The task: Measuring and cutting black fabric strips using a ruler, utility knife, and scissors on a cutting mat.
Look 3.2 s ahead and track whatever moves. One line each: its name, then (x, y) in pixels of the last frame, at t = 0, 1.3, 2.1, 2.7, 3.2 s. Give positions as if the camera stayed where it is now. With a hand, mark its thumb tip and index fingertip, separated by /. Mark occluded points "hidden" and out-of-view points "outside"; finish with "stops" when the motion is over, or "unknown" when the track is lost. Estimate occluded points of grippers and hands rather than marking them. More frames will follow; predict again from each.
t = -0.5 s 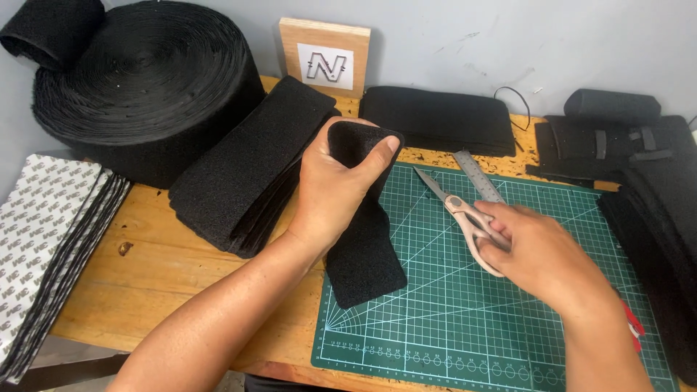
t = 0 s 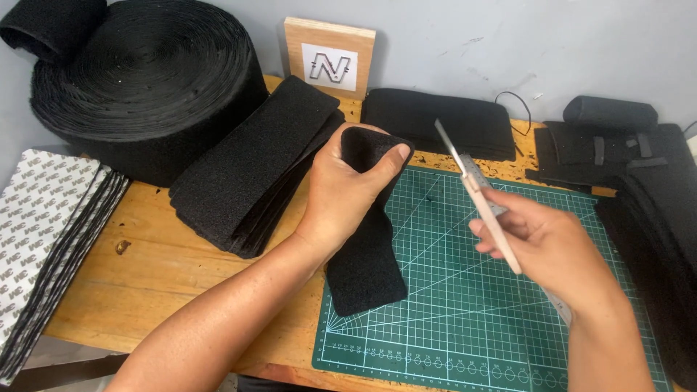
black fabric strip: (367, 231) (381, 242) stops
scissors with pale pink handles: (477, 194) (455, 204) stops
left hand: (403, 149)/(388, 146) (428, 173)/(415, 169) (429, 175)/(417, 168) (427, 174)/(417, 167) (432, 180)/(419, 171)
right hand: (478, 234)/(479, 192) (456, 249)/(445, 198) stops

